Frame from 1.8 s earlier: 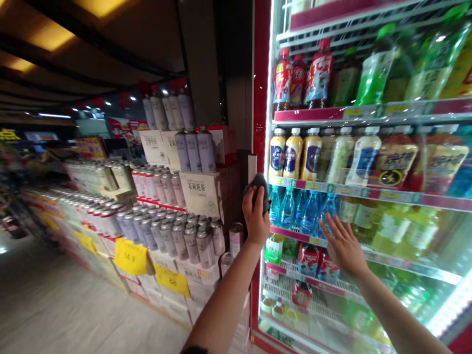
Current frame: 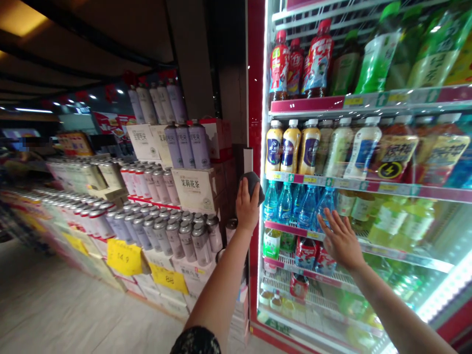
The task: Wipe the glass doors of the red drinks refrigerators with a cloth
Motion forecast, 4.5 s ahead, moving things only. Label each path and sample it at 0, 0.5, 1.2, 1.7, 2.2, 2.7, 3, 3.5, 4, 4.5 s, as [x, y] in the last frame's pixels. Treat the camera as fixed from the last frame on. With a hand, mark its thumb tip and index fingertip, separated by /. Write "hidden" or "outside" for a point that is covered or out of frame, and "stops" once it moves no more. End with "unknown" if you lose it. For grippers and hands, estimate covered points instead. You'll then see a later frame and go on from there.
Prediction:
dark grey cloth: [252, 184] [254, 222] [268, 244] [278, 242] [275, 246] [266, 242] [270, 237] [281, 248] [296, 241] [306, 239]
left hand: [253, 199]/[258, 183] [253, 235]/[259, 221] [270, 263]/[271, 239] [285, 249]/[274, 233] [279, 249]/[271, 236] [271, 245]/[265, 233] [275, 241]/[274, 231] [287, 251]/[289, 245] [299, 247]/[304, 241] [310, 245]/[312, 238]
right hand: [326, 235]/[319, 217] [326, 236]/[319, 218] [325, 236]/[321, 217] [324, 236]/[322, 216] [327, 240]/[324, 226] [342, 278]/[335, 271] [344, 274]/[336, 267] [342, 271]/[333, 260] [352, 276]/[342, 263] [368, 280]/[354, 265]

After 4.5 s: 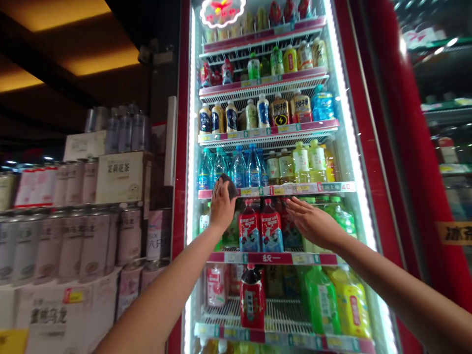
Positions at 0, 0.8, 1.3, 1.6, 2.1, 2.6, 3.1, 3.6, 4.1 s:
dark grey cloth: [227, 187] [288, 210] [296, 209] [299, 172] [299, 167] [319, 166] [333, 164] [356, 180] [377, 189]
left hand: [235, 198]/[232, 181] [287, 228]/[300, 208] [295, 224]/[306, 206] [306, 190]/[305, 170] [308, 185]/[305, 165] [328, 184]/[327, 165] [339, 183]/[341, 163] [356, 202]/[367, 181] [376, 204]/[390, 194]
right hand: [297, 219]/[283, 209] [334, 231]/[316, 216] [348, 234]/[327, 214] [349, 234]/[326, 213] [372, 235]/[356, 214] [388, 243]/[367, 215] [387, 242]/[367, 214] [403, 257]/[377, 234] [401, 254]/[374, 232]

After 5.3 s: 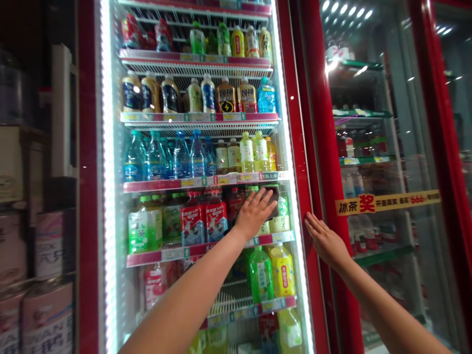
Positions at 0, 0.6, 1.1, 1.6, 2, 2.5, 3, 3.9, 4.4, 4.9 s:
dark grey cloth: [267, 203] [226, 193] [212, 205] [209, 227] [181, 219] [163, 225] [161, 225] [100, 220] [93, 234] [93, 239]
left hand: [264, 213]/[274, 204] [234, 210]/[236, 192] [219, 221]/[222, 203] [212, 240]/[218, 224] [191, 232]/[188, 213] [179, 235]/[168, 216] [175, 236]/[169, 217] [122, 224]/[110, 209] [108, 238]/[96, 224] [112, 245]/[101, 230]
right hand: [316, 235]/[302, 221] [316, 236]/[302, 223] [261, 238]/[248, 224] [239, 248]/[235, 231] [240, 250]/[236, 233] [240, 251]/[236, 235] [240, 254]/[236, 236] [238, 258]/[236, 237] [239, 258]/[234, 239] [236, 260]/[233, 238]

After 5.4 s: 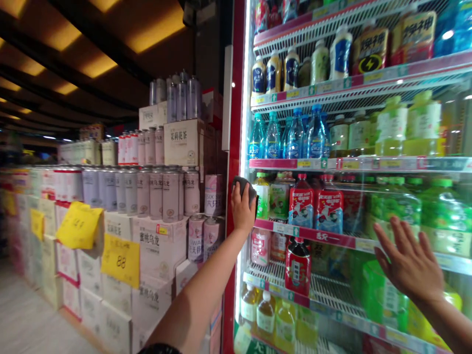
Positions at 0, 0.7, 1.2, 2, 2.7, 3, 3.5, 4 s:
dark grey cloth: [245, 192] [268, 201] [279, 205] [304, 173] [328, 197] [333, 168] [339, 167] [347, 167]
left hand: [254, 201]/[249, 186] [276, 213]/[277, 198] [287, 215]/[292, 199] [315, 188]/[316, 168] [328, 215]/[345, 199] [342, 187]/[349, 166] [348, 187]/[354, 165] [352, 188]/[362, 165]

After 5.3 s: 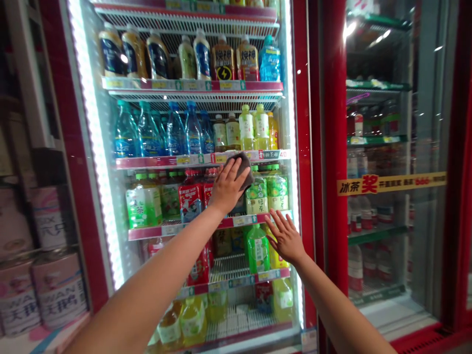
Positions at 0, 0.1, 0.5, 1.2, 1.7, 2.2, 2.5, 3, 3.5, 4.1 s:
dark grey cloth: [240, 171] [246, 172] [252, 171] [291, 190] [304, 185] [305, 203] [282, 190] [262, 216] [239, 226] [199, 204]
left hand: [243, 189]/[251, 172] [250, 192]/[258, 175] [255, 189]/[264, 172] [286, 203]/[299, 195] [301, 199]/[310, 192] [304, 210]/[311, 207] [282, 205]/[292, 197] [256, 226]/[269, 221] [233, 234]/[248, 230] [206, 223]/[212, 207]
right hand: [268, 236]/[264, 217] [268, 236]/[264, 217] [280, 242]/[270, 226] [285, 250]/[277, 233] [286, 250]/[278, 233] [285, 252]/[278, 235] [285, 252]/[279, 234] [286, 253]/[281, 236] [286, 255]/[281, 238] [246, 264]/[232, 250]

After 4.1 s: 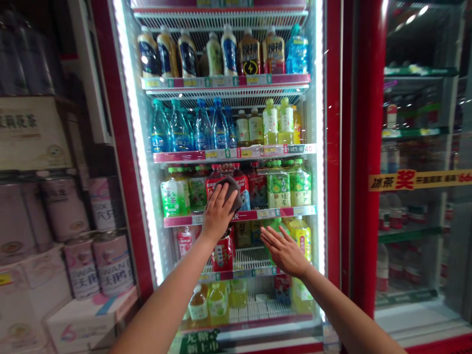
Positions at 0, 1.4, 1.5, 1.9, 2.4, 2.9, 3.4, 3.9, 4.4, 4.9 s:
dark grey cloth: [228, 193] [188, 224] [212, 236] [195, 236] [174, 240] [151, 253] [149, 265] [154, 282] [171, 255] [201, 241]
left hand: [234, 211]/[240, 196] [201, 233]/[195, 217] [216, 246]/[218, 231] [205, 244]/[201, 228] [186, 247]/[178, 231] [165, 247]/[149, 237] [166, 256]/[150, 248] [166, 273]/[147, 269] [187, 261]/[178, 246] [211, 253]/[207, 235]

